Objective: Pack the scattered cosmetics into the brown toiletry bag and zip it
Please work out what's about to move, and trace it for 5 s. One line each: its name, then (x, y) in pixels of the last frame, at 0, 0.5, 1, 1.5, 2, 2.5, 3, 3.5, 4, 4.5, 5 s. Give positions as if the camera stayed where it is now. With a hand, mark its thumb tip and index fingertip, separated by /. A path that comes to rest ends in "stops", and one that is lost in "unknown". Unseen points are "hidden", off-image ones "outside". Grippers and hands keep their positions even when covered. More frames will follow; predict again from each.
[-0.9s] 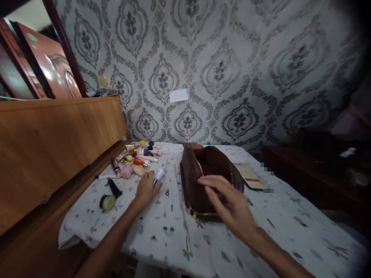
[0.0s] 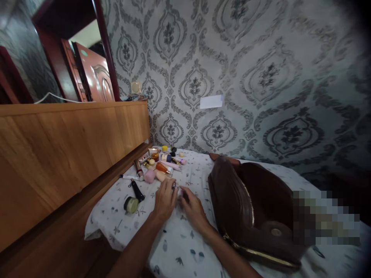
white bottle with silver pump: (177, 190) (170, 191) (167, 193) (166, 192) (166, 192) (166, 192) (166, 192) (166, 192) (166, 192) (166, 192) hidden
small green jar: (131, 205) (131, 205) (131, 205) (131, 205) (131, 205) (139, 191) (142, 186) stops
square gold compact with black round top: (153, 151) (153, 151) (153, 151) (153, 151) (153, 151) (153, 151) (153, 151) (153, 151) (155, 149) (165, 154) (189, 191)
left hand: (176, 188)/(178, 182) (162, 181)/(163, 178) (158, 184)/(158, 178) (151, 179)/(151, 171) (141, 188)/(141, 180) (139, 191)/(142, 182) (145, 189)/(146, 184) (152, 154)/(154, 151) (152, 152)/(153, 150) (161, 152)/(159, 156) (178, 195)/(183, 190)
right hand: (181, 197)/(177, 186) (177, 201)/(174, 189) (178, 202)/(173, 191) (178, 201)/(174, 191) (178, 201)/(173, 192) (177, 199)/(173, 192) (177, 199)/(173, 193) (180, 201)/(176, 192) (181, 203)/(176, 191) (183, 190)/(178, 187) (197, 184)/(187, 186)

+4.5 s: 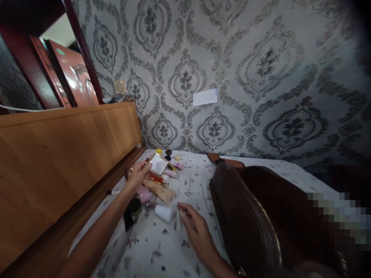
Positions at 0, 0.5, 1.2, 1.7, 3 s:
square gold compact with black round top: (158, 164) (189, 215) (185, 211) stops
left hand: (152, 163)/(151, 168) (176, 222)/(182, 216) (176, 220)/(175, 198) (176, 222)/(175, 200) (175, 222)/(175, 202)
right hand: (181, 211)/(176, 206) (198, 206)/(186, 207) (196, 209)/(191, 204) (196, 212)/(192, 205) (193, 212)/(189, 201)

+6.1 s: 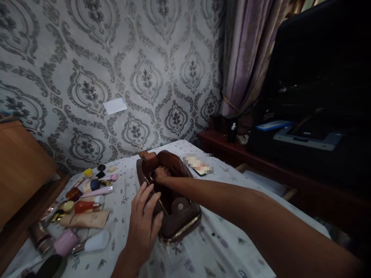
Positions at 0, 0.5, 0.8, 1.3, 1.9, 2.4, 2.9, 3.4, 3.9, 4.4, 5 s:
cream jar with blue lid: (92, 185) (92, 185) (92, 185) (92, 185) (92, 185) (92, 185) (93, 183) (94, 175) (114, 218) (115, 222) (116, 222)
left hand: (156, 209)/(160, 194) (156, 209)/(160, 194) (156, 210)/(160, 193) (158, 212)/(158, 192) (133, 219)/(130, 199) (90, 219)/(94, 212) (94, 184)/(86, 181) (88, 178)/(87, 178) (99, 212)/(117, 216) (99, 221)/(116, 221) (109, 223)/(118, 215)

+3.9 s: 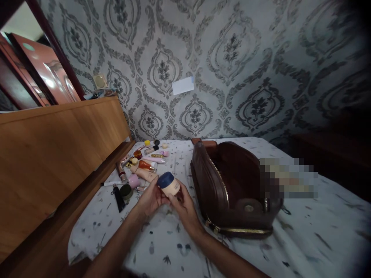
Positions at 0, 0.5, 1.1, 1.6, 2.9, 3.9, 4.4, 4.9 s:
cream jar with blue lid: (169, 184) (169, 187) (170, 187) (175, 190) (177, 194) (171, 193) (172, 183) (172, 183)
left hand: (159, 173)/(171, 183) (159, 180)/(169, 187) (165, 185)/(169, 183) (173, 192)/(171, 185) (166, 190)/(169, 185) (126, 164)/(130, 155) (126, 162)/(129, 154) (134, 159)/(126, 150)
right hand: (170, 192)/(172, 180) (169, 197)/(175, 181) (171, 198)/(175, 183) (174, 194)/(178, 182) (171, 195)/(179, 181) (170, 197)/(177, 184) (176, 193)/(181, 183) (174, 192)/(178, 185)

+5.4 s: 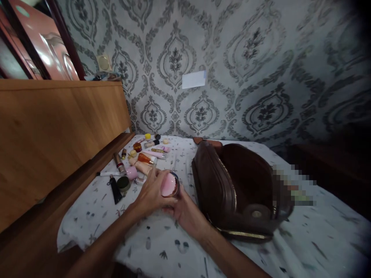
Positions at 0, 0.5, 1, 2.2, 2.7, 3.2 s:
round jar with pink lid: (169, 185) (169, 188) (169, 188) (162, 185) (172, 188) (176, 189)
left hand: (176, 200)/(171, 173) (179, 200)/(170, 172) (176, 198)/(168, 173) (169, 196)/(160, 172) (176, 198)/(167, 170) (178, 196)/(169, 167)
right hand: (178, 183)/(164, 186) (177, 183)/(166, 187) (178, 187)/(171, 183) (185, 186)/(176, 182) (191, 187)/(176, 183) (180, 206)/(183, 179)

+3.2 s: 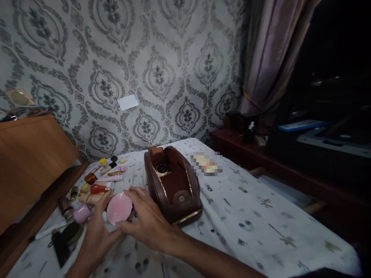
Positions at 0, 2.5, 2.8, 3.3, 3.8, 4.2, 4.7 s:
round jar with pink lid: (120, 209) (164, 179) (164, 179) (165, 180) stops
left hand: (124, 215)/(111, 191) (168, 211)/(170, 201) (167, 211)/(170, 201) (166, 212)/(169, 201) stops
right hand: (117, 226)/(118, 198) (157, 176)/(160, 172) (161, 183)/(163, 179) (156, 156)/(161, 153) (198, 161)/(192, 157) (200, 180)/(193, 174) (201, 181)/(193, 175)

